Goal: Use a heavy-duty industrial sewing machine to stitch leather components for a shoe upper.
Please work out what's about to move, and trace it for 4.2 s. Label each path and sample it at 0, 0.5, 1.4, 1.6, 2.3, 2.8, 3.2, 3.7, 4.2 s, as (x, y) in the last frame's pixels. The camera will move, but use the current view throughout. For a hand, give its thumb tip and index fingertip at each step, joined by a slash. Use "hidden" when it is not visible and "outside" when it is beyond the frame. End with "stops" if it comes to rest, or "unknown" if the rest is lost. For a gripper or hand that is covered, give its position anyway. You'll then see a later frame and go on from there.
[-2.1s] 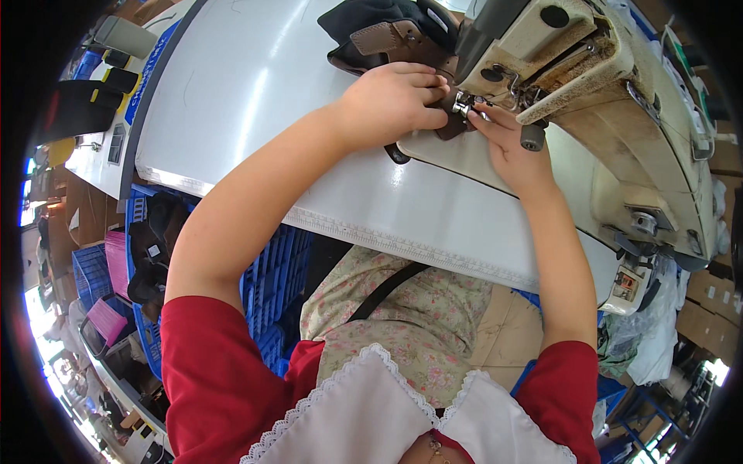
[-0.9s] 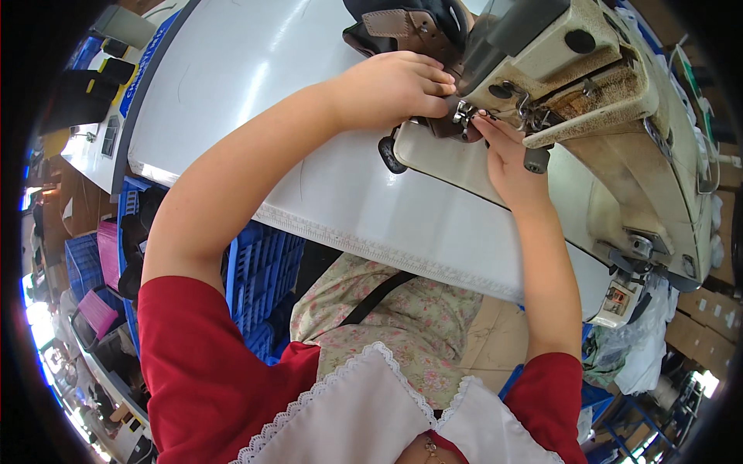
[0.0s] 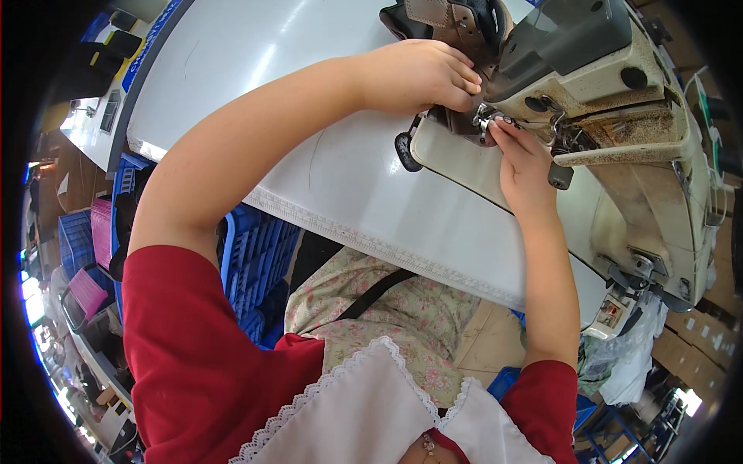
brown leather shoe upper with black lining: (450, 29) (458, 27) (461, 32) (457, 30) (457, 31) (458, 31) (439, 26) (412, 9) (408, 10)
left hand: (434, 99)/(462, 103) (435, 94)/(459, 102) (442, 99)/(462, 103) (440, 100)/(462, 103) (442, 102)/(466, 106) (443, 107)/(463, 106) (426, 103)/(447, 105) (418, 90)/(451, 95) (422, 90)/(452, 95)
right hand: (511, 148)/(493, 125) (511, 149)/(493, 124) (512, 147)/(496, 124) (511, 148)/(495, 125) (511, 152)/(496, 130) (508, 156)/(494, 125) (628, 294)/(639, 280) (684, 288)/(684, 287) (686, 288)/(684, 283)

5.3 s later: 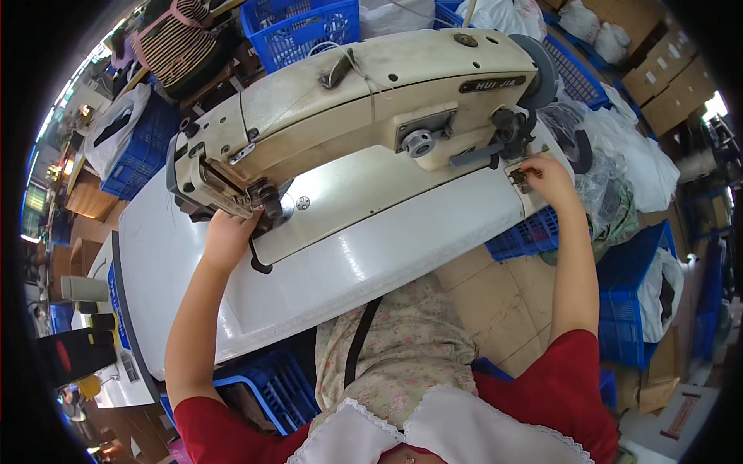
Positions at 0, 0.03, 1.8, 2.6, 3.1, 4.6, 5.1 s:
brown leather shoe upper with black lining: (200, 209) (200, 208) (223, 225) (202, 260) (197, 267) (279, 293) (258, 293)
orange thread snips: (521, 177) (523, 178) (231, 234) (261, 258) (256, 255) (313, 250) (331, 234)
left hand: (251, 222)/(263, 206) (250, 223)/(262, 206) (280, 230)/(285, 211) (245, 293)/(240, 270) (235, 300)/(232, 275) (260, 340)/(221, 282) (247, 330)/(225, 285)
right hand: (539, 166)/(534, 160) (532, 178)/(527, 170) (236, 234)/(238, 185) (282, 249)/(260, 240) (276, 252)/(259, 237) (299, 265)/(317, 254) (329, 240)/(337, 229)

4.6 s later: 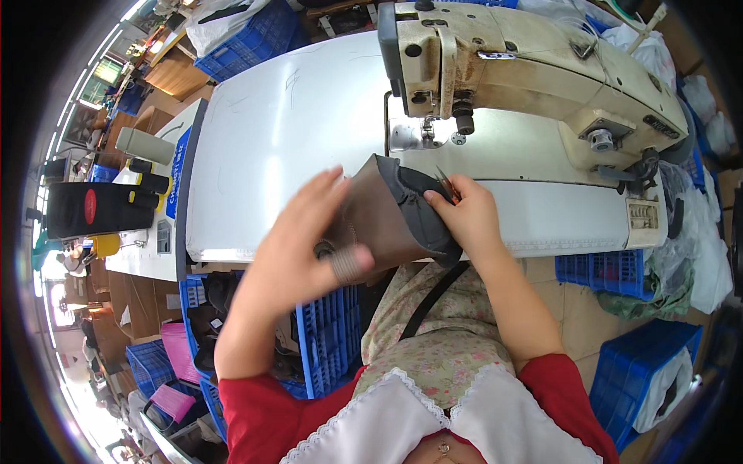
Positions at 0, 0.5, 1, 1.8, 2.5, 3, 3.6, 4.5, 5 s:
brown leather shoe upper with black lining: (389, 218) (379, 207) (377, 194) (374, 198) (374, 185) (382, 164) (381, 161) (393, 162) (392, 168)
orange thread snips: (448, 188) (469, 181) (537, 165) stops
left hand: (368, 257)/(347, 179) (342, 243)/(351, 183) (334, 229)/(355, 173) (352, 229)/(359, 181) (342, 208)/(352, 161) (343, 183)/(366, 132) (343, 175)/(367, 126) (364, 181)/(367, 119) (362, 190)/(364, 126)
right hand: (425, 197)/(444, 195) (463, 186)/(473, 179) (444, 194)/(430, 168) (439, 217)/(427, 190) (434, 197)/(423, 174) (445, 179)/(429, 160) (445, 175)/(431, 154) (452, 171)/(442, 159) (451, 182)/(442, 167)

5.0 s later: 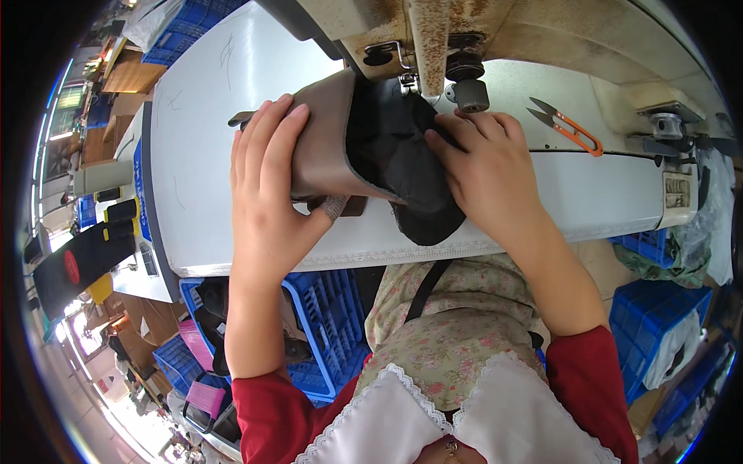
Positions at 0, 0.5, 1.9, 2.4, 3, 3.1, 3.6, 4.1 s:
brown leather shoe upper with black lining: (362, 151) (368, 133) (368, 133) (366, 130) (362, 122) (356, 121) (348, 115) (347, 114)
left hand: (327, 187)/(304, 108) (334, 169)/(301, 92) (334, 168)/(307, 89) (335, 165)/(308, 89) (330, 148)/(302, 73) (326, 145)/(300, 70) (319, 130)/(297, 60) (314, 124)/(300, 56)
right hand: (450, 154)/(436, 133) (453, 139)/(435, 115) (449, 134)/(436, 112) (455, 135)/(437, 109) (457, 132)/(436, 107) (458, 135)/(437, 113) (452, 141)/(432, 117) (452, 143)/(427, 116)

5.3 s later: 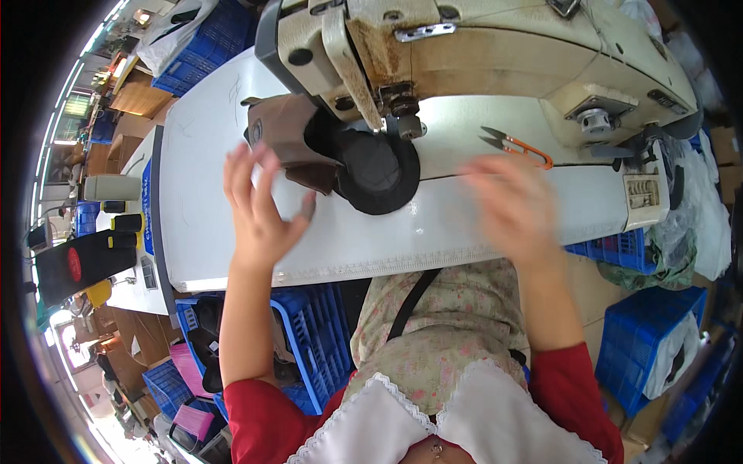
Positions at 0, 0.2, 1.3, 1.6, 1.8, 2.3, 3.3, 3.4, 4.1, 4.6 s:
brown leather shoe upper with black lining: (331, 148) (332, 143) (318, 141) (329, 133) (318, 139) (311, 130) (267, 164) (262, 168) (261, 164) (257, 168)
orange thread snips: (518, 147) (518, 147) (518, 147) (516, 148) (523, 158) (338, 185) (379, 170) (357, 171) (334, 160) (346, 138)
left hand: (309, 192)/(279, 148) (367, 228)/(393, 197) (391, 184)/(396, 150) (398, 181)/(401, 147) (385, 188)/(383, 155) (401, 197)/(401, 168) (314, 221)/(319, 192) (314, 221)/(318, 190) (323, 215)/(322, 186) (304, 216)/(309, 183)
right hand: (479, 192)/(470, 170) (697, 138)/(705, 129) (673, 150)/(672, 139) (532, 163)/(528, 136) (525, 169)/(523, 146) (332, 189)/(367, 99) (372, 179)/(384, 161) (353, 180)/(363, 163) (326, 168)/(337, 158) (344, 154)/(353, 137)

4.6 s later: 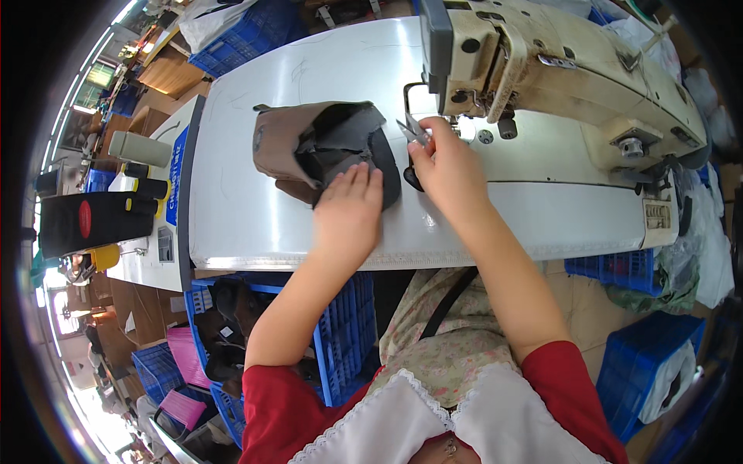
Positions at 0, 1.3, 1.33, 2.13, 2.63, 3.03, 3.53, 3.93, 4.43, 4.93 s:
brown leather shoe upper with black lining: (322, 148) (319, 161) (319, 162) (259, 171) (281, 221) (273, 230) (275, 232) (273, 231) (274, 230) (330, 277)
orange thread snips: (418, 135) (415, 147) (415, 147) (413, 142) (393, 178) (353, 203) (342, 201) (337, 202) (342, 199) (376, 168)
left hand: (365, 203)/(375, 171) (335, 229)/(360, 190) (336, 229)/(361, 190) (256, 263)/(252, 210) (208, 291)/(193, 237) (219, 304)/(205, 249) (222, 306)/(207, 251) (222, 305)/(206, 253) (222, 307)/(207, 257) (232, 303)/(232, 250)
right hand: (413, 149)/(422, 135) (410, 158)/(413, 139) (409, 158)/(413, 139) (398, 157)/(398, 132) (376, 196)/(376, 153) (334, 228)/(343, 189) (325, 226)/(333, 190) (322, 230)/(332, 194) (325, 229)/(331, 187) (349, 211)/(336, 186)

